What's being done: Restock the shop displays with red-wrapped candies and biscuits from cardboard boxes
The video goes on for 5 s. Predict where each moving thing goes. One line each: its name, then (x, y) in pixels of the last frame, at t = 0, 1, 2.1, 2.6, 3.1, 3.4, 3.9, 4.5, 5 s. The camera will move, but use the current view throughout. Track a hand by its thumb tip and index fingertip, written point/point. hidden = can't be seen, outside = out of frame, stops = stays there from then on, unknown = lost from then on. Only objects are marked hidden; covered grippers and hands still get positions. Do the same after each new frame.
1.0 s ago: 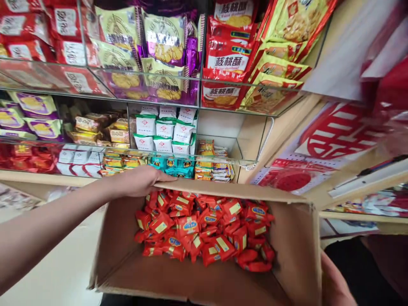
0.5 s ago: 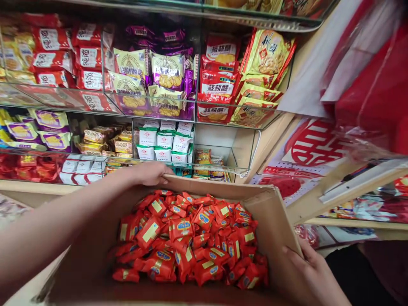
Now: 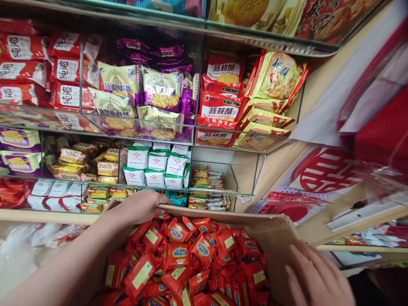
cardboard box of red candies: (188, 268) (190, 250) stops
red-wrapped candy packet: hidden (215, 210) (204, 159) (203, 159) (202, 158) (202, 160) stops
red-wrapped candy packet: hidden hidden hidden hidden hidden hidden (203, 225) (196, 230) (212, 172)
left hand: (161, 210)/(172, 210) (216, 221)/(212, 193) (179, 194)/(186, 191) (179, 193)/(185, 190) (180, 194)/(186, 190) (180, 191)/(185, 189) (180, 195)/(186, 192) (198, 213)/(204, 199) (177, 186)/(180, 186)

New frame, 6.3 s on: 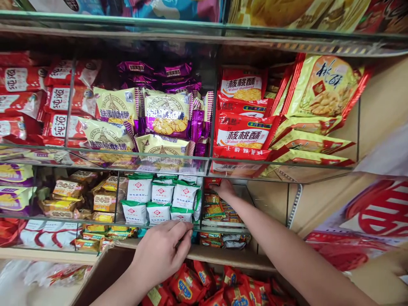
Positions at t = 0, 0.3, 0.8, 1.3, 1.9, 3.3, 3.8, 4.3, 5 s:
red-wrapped candy packet: hidden hidden hidden outside hidden hidden (212, 184) (214, 187) (214, 187)
left hand: (187, 235)/(192, 231) (188, 235)/(193, 233) (186, 231)/(190, 230) (190, 244)/(191, 241) outside (182, 231)/(185, 230) (183, 234)/(185, 229) (183, 227)/(183, 227) (185, 240)/(184, 239)

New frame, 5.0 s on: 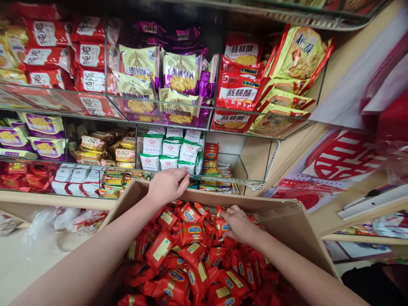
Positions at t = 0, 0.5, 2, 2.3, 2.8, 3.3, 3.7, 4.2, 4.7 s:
red-wrapped candy packet: (222, 225) (221, 205) hidden (210, 147) (211, 147) (211, 144) stops
red-wrapped candy packet: hidden hidden hidden hidden hidden hidden (217, 238) (225, 215) (217, 203)
left hand: (188, 176)/(186, 179) (220, 210)/(222, 209) (181, 172)/(180, 174) (181, 172)/(180, 174) (180, 172)/(180, 174) (179, 173)/(179, 175) (180, 176)/(180, 178) (209, 200)/(210, 186) (212, 210)/(215, 195)
right hand: (223, 235)/(221, 220) (215, 218)/(214, 204) unknown

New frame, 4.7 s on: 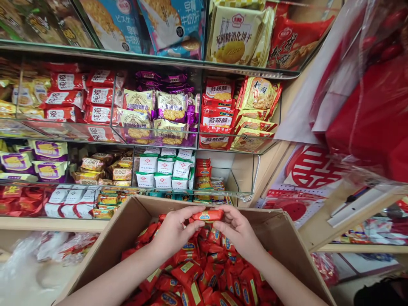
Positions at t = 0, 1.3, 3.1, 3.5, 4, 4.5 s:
red-wrapped candy packet: (208, 216) (220, 193) hidden (204, 173) (205, 177) (204, 172)
left hand: (203, 222)/(206, 208) (189, 200)/(191, 192) (172, 194)/(178, 194) stops
right hand: (217, 222)/(216, 211) (225, 200)/(224, 190) unknown

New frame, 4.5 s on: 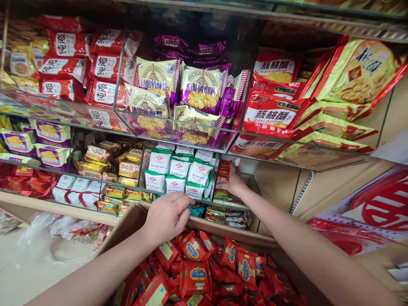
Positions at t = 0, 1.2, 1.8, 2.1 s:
right hand: (215, 187)/(227, 161) (218, 184)/(228, 159) (218, 177)/(226, 159) (215, 285)/(210, 286)

